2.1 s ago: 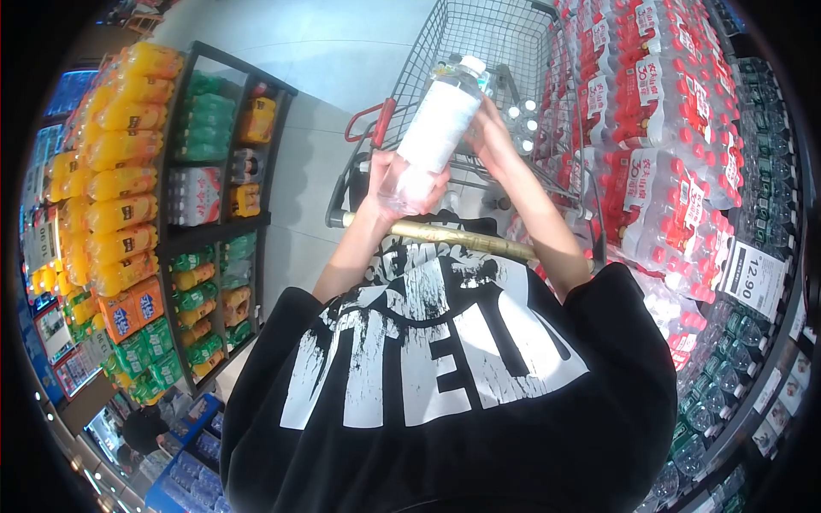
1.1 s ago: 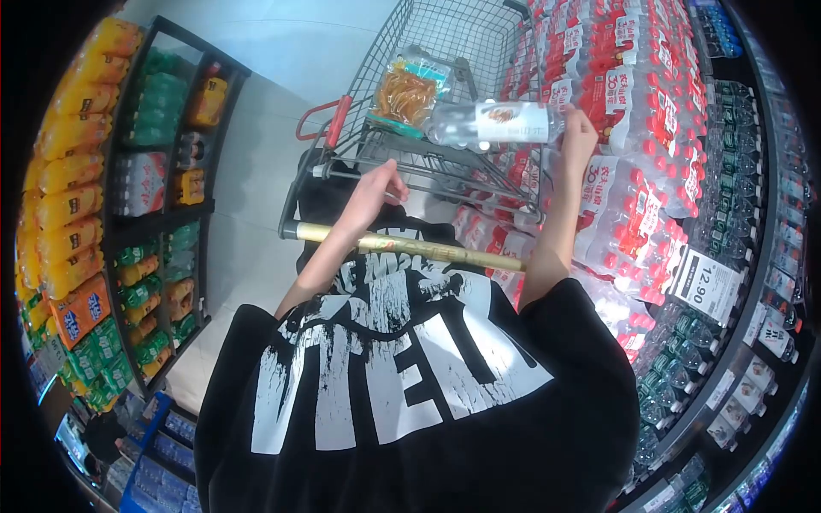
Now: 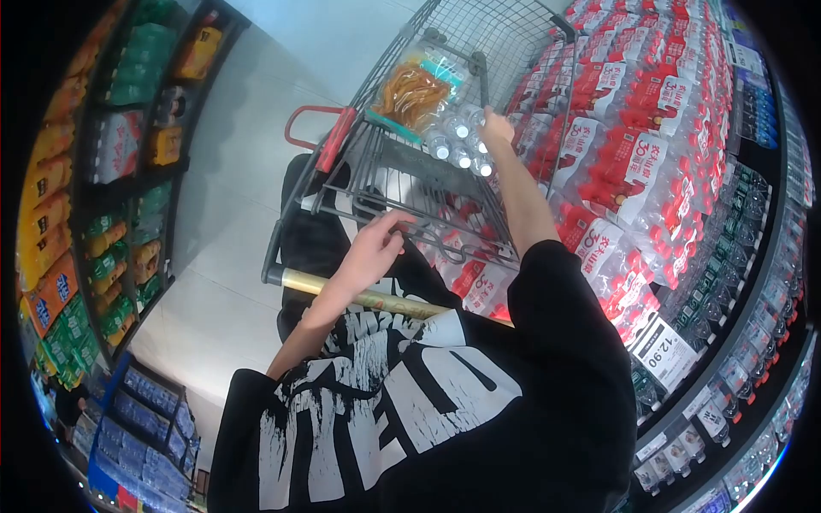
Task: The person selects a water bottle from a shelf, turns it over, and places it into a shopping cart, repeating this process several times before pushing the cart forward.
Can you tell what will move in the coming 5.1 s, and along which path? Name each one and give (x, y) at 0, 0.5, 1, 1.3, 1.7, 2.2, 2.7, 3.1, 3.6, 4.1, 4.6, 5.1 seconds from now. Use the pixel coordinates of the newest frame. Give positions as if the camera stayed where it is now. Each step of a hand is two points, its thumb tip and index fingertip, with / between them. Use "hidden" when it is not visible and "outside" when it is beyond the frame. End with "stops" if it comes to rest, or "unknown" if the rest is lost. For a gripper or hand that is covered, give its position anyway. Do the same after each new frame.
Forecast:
clear water bottle with white cap and white label: (472, 119) (478, 121) (493, 119) (487, 119) (499, 129) (499, 129) (499, 129) (488, 124) stops
left hand: (396, 236)/(412, 219) (396, 228)/(411, 215) (401, 234)/(415, 217) (403, 234)/(417, 217) (403, 237)/(416, 219) (403, 244)/(416, 225) (401, 247)/(413, 227) (400, 246)/(412, 225) (406, 244)/(409, 214) (428, 280)/(425, 272) (436, 272)/(420, 271) (433, 269)/(453, 258)
right hand: (478, 126)/(485, 115) (490, 124)/(487, 111) (503, 115)/(499, 100) (487, 116)/(490, 99) (479, 110)/(478, 101) (462, 110)/(468, 101) (466, 111)/(474, 102) (481, 114)/(486, 102) (586, 148)/(582, 144) (642, 374)/(652, 365) (559, 490)/(546, 484) (629, 484)/(633, 487)

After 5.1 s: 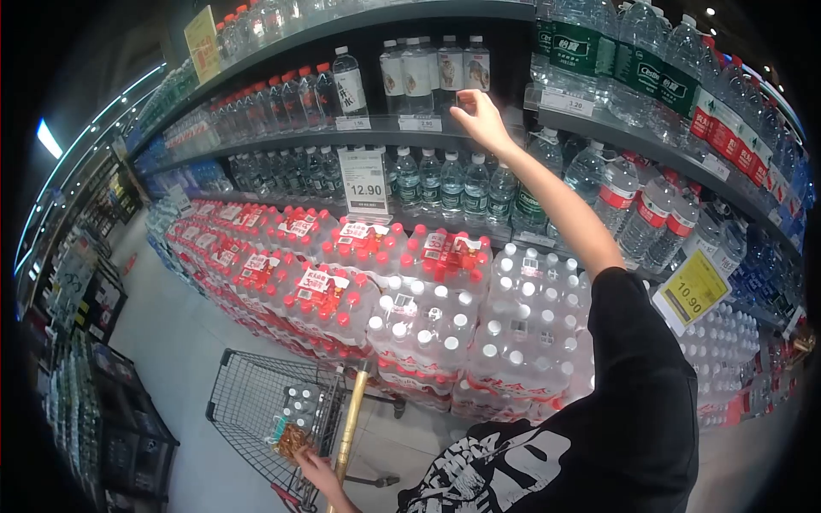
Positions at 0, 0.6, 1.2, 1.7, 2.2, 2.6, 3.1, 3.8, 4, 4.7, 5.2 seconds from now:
clear water bottle with white cap and white label: (417, 77) (417, 73) (410, 61) (297, 177) (271, 408) (286, 427) (292, 459) (269, 464) (271, 457) (294, 445) (284, 450)
left hand: (315, 457)/(306, 446) (328, 418)/(318, 415) (329, 419)/(321, 414) (327, 417)/(321, 412) (289, 462)/(291, 453) (318, 463)/(296, 456) (330, 471)/(300, 457) (295, 469)/(295, 464) (301, 467)/(297, 461) (288, 470)/(304, 455) (276, 476)/(293, 464)
right hand: (453, 110)/(461, 94) (408, 96)/(434, 79) (415, 83)/(429, 65) (295, 208)/(308, 173) (289, 428)/(280, 409) (303, 448)/(296, 431) (319, 469)/(299, 448) (303, 440)/(306, 444) (294, 426)/(289, 425) (273, 401)/(264, 415) (278, 399)/(269, 413)

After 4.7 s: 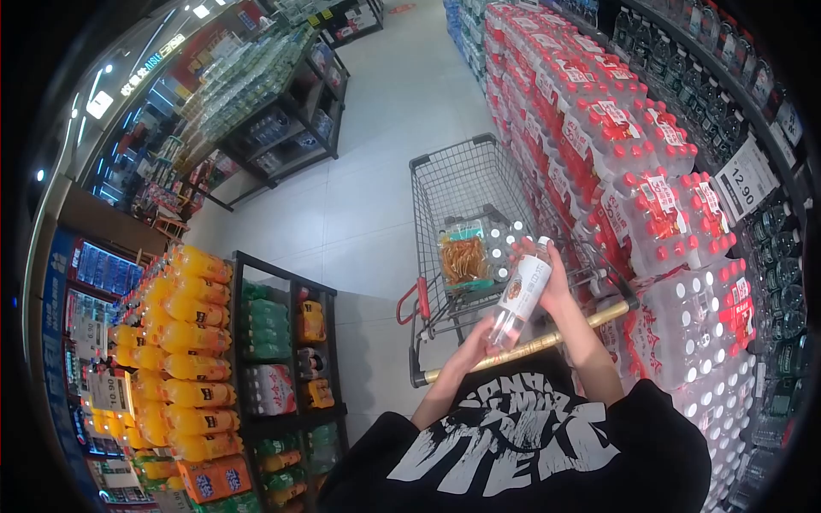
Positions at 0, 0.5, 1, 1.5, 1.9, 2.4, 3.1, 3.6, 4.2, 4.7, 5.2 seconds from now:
clear water bottle with white cap and white label: (521, 295) (507, 288) (503, 287) (509, 301) (523, 311) (517, 228) (499, 227) (506, 236) stops
left hand: (491, 312)/(509, 307) (468, 300)/(500, 310) (470, 303)/(508, 309) (475, 306)/(500, 308) (510, 344)/(508, 308) (474, 306)/(498, 303) (475, 298)/(499, 303) (481, 299)/(501, 303) (486, 303)/(504, 306) (499, 312)/(503, 330) (506, 317)/(512, 316)
right hand: (550, 241)/(521, 239) (553, 243)/(525, 242) (539, 249)/(531, 252) (542, 249)/(527, 250) (536, 252)/(534, 265) (543, 195)/(551, 206) (498, 228)/(499, 217) (506, 238)/(505, 228) (526, 228)/(518, 215) (525, 218)/(526, 215) (653, 238)/(655, 238)

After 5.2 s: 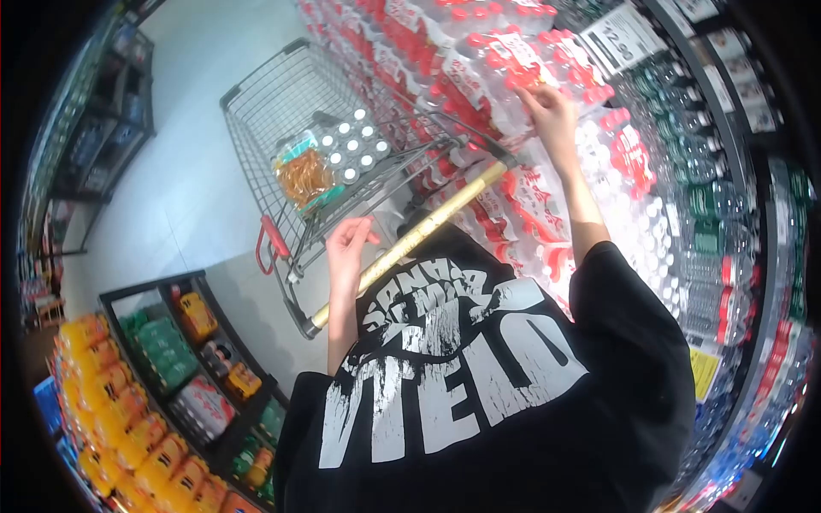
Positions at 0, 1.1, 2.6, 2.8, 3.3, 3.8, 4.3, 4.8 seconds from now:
clear water bottle with white cap and white label: hidden hidden hidden hidden (421, 167) (335, 214) (348, 227) (352, 227)
left hand: (367, 223)/(374, 220) (473, 156)/(476, 144) (469, 151)/(474, 145) (475, 156)/(483, 154) (348, 208)/(354, 196) (304, 270)/(310, 248) (318, 273)/(316, 254) (327, 268)/(307, 246)
right hand: (522, 91)/(524, 91) (752, 169)/(760, 167) unknown

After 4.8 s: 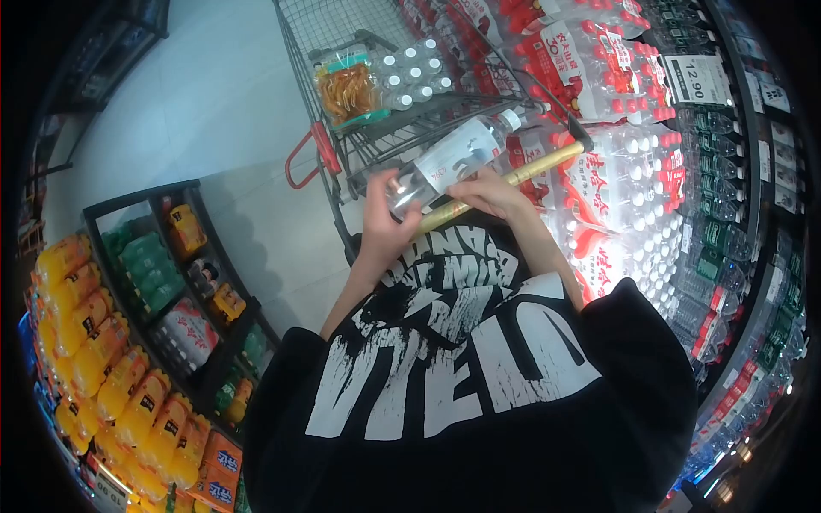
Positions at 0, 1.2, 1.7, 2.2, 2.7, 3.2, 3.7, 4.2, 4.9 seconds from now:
clear water bottle with white cap and white label: (449, 163) (422, 149) (478, 133) (493, 134) outside (417, 32) (409, 44) (400, 44) (385, 55)
left hand: (411, 200)/(394, 171) (409, 159)/(445, 154) (450, 126)/(484, 136) (460, 127)/(489, 146) (466, 152)/(464, 153) (480, 143)/(464, 160) (483, 152)/(466, 151) (480, 146)/(464, 148) (480, 146)/(467, 151)
right hand: (449, 189)/(440, 166) (538, 74)/(509, 63) (552, 59)/(539, 58) (526, 53)/(524, 59) outside (410, 25)/(411, 16) (410, 36)/(401, 31) (396, 36)/(386, 34) (381, 51)/(368, 39)

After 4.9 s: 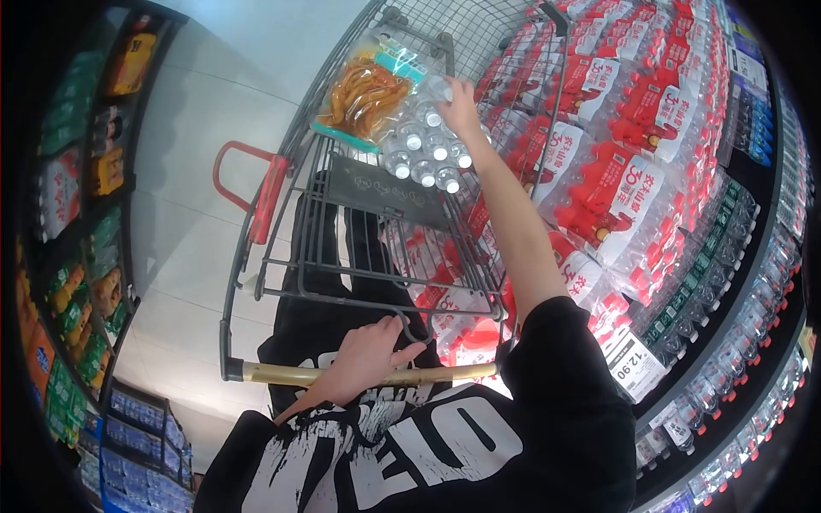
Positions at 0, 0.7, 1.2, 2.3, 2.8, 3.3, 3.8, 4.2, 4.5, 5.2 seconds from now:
clear water bottle with white cap and white label: hidden hidden hidden (614, 472) (614, 472) (614, 472) (616, 464) (615, 464) (608, 484) (477, 476)
left hand: (417, 346)/(401, 325) (419, 359)/(396, 351) (407, 344)/(406, 341) (496, 416)/(492, 417) (472, 407)/(473, 403) (495, 425)/(489, 423) (498, 423)/(493, 419) (510, 427)/(504, 421) (505, 431)/(499, 425) (383, 446)/(394, 422)
right hand: (440, 102)/(446, 78) (498, 141)/(506, 129) (539, 289)/(546, 268) (501, 446)/(495, 442) (548, 484)/(548, 472) (608, 476)/(605, 481) (621, 456)/(612, 460) (619, 457)/(610, 467) (611, 475)/(607, 486) (463, 476)/(496, 441)

